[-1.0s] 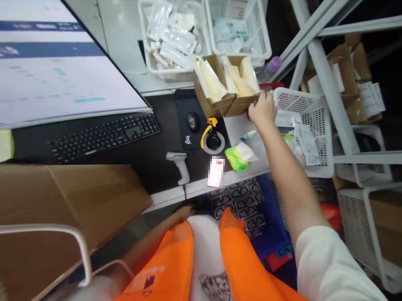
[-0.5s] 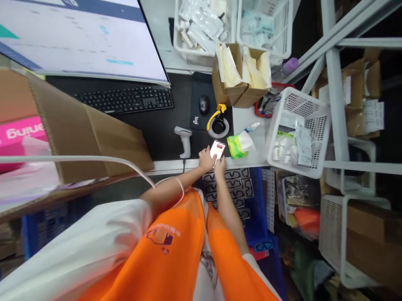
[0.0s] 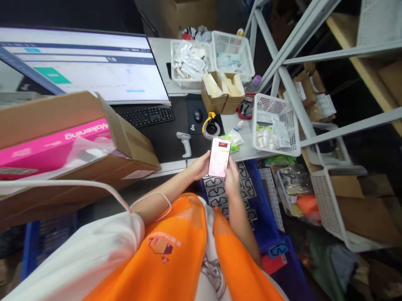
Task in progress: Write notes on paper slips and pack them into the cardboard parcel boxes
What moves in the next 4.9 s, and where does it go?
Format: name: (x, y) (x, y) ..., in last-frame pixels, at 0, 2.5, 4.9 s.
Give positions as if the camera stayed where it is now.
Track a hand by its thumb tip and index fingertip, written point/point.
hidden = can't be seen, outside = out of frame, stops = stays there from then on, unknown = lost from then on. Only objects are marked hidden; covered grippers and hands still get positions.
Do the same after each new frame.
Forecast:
smartphone: (219, 157) outside hidden
left hand: (212, 149)/(222, 152) outside outside

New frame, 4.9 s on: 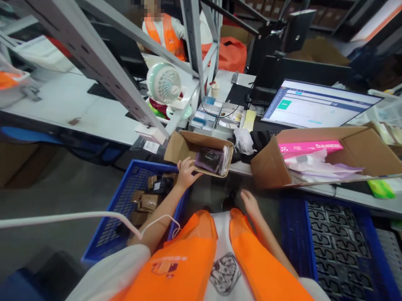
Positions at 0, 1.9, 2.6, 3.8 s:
small cardboard box with bagged items: (201, 155) hidden (211, 138) (211, 138)

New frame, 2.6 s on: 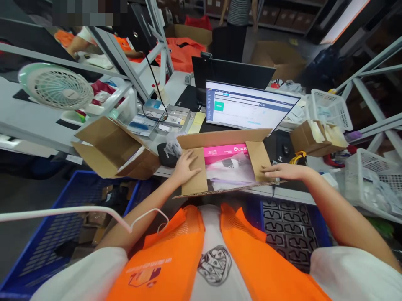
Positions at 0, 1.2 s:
left hand: (201, 170)/(196, 155) (191, 167)/(181, 155)
right hand: (265, 177)/(260, 172) (250, 167)/(261, 151)

